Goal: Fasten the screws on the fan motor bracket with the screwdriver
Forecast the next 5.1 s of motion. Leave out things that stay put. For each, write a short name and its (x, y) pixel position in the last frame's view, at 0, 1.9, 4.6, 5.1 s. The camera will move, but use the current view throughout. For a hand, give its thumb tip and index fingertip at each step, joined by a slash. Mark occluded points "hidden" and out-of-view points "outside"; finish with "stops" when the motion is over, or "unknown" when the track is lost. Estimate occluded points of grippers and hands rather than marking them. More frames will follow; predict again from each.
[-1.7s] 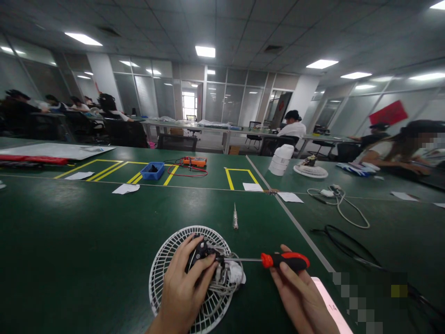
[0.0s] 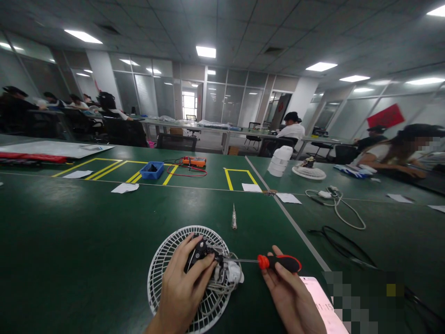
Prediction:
red and black screwdriver: (269, 263) (272, 297) (263, 267) (263, 267)
left hand: (207, 261)/(213, 255) (197, 265)/(210, 256) unknown
right hand: (276, 259)/(276, 247) (253, 273)/(257, 253) (251, 283)/(248, 263) (251, 284)/(248, 262)

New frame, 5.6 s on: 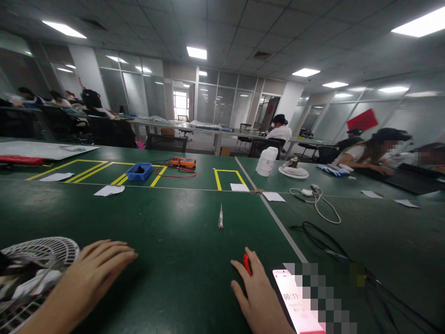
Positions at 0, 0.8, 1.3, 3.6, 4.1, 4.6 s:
white fan grille with motor assembly: (28, 280) (28, 280) (28, 280) hidden (165, 258) (191, 266)
small metal screw: hidden (220, 257) (220, 257) hidden (226, 267) (232, 264)
right hand: (235, 279)/(231, 261) (236, 279)/(231, 262) (234, 278)/(230, 260) (225, 272)/(212, 270) (228, 268)/(224, 262) (235, 264)/(233, 258)

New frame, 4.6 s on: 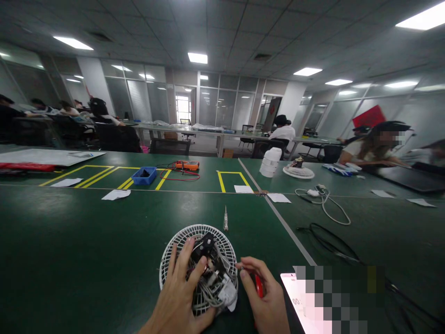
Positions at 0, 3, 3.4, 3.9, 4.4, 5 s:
red and black screwdriver: (259, 287) (259, 287) (259, 287) (251, 303) (259, 293) (262, 268)
small metal screw: (239, 267) hidden hidden hidden hidden (206, 297)
left hand: (211, 294)/(207, 256) (205, 303)/(212, 310) (194, 310)/(201, 311) (196, 300)/(205, 306) (195, 299)/(202, 303) (192, 294)/(202, 299)
right hand: (242, 268)/(240, 262) (234, 302)/(231, 313) (249, 270)/(253, 282) (244, 279)/(249, 277) (269, 258)/(264, 252) (283, 253)/(283, 257)

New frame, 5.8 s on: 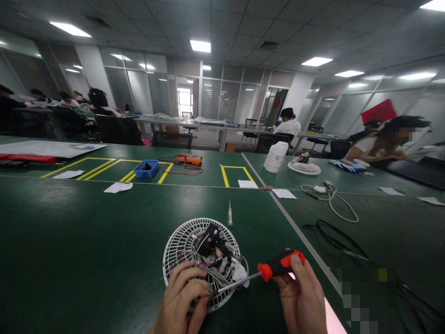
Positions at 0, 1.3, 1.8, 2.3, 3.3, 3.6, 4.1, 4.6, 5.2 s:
red and black screwdriver: (270, 269) (274, 277) (264, 272) (262, 270) (272, 263) (271, 262) (271, 262) (268, 260) (266, 261)
white fan grille with motor assembly: (202, 263) (202, 263) (202, 263) (202, 263) (192, 272) (192, 272) (192, 273) (192, 273) (188, 276)
left hand: (198, 292)/(207, 295) (195, 289)/(205, 291) (195, 290)/(204, 291) (204, 295)/(207, 294) (196, 266)/(181, 239) (196, 265)/(184, 240) (195, 266)/(183, 241) (195, 266)/(183, 241) (202, 261)/(180, 228)
right hand: (292, 254)/(289, 256) (294, 256)/(293, 260) (289, 251)/(277, 254) (273, 260)/(271, 254) (280, 258)/(286, 257) (280, 257)/(284, 258) (279, 257)/(285, 257) (278, 254)/(283, 253) (275, 253)/(282, 246)

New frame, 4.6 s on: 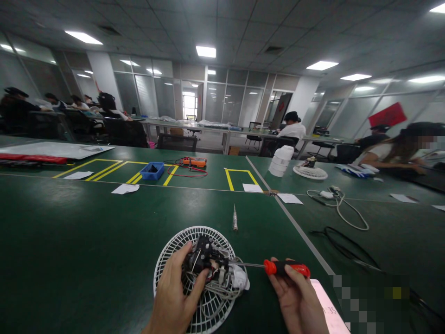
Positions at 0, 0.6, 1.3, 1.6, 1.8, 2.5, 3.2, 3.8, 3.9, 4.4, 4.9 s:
left hand: (201, 271)/(189, 244) (207, 265)/(186, 231) (212, 261)/(197, 234) (210, 263)/(196, 236) (210, 264)/(195, 237) (209, 265)/(192, 238) (209, 265)/(193, 238) (205, 266)/(186, 241) (205, 269)/(200, 256) (205, 270)/(209, 262) (205, 270)/(211, 262)
right hand: (285, 261)/(289, 260) (282, 260)/(289, 252) (288, 263)/(287, 257) (279, 260)/(285, 255) (283, 267)/(280, 256) (281, 259)/(279, 254) (283, 266)/(282, 257) (277, 261)/(280, 260) (276, 260)/(278, 261) (277, 262)/(280, 267) (279, 262)/(290, 279)

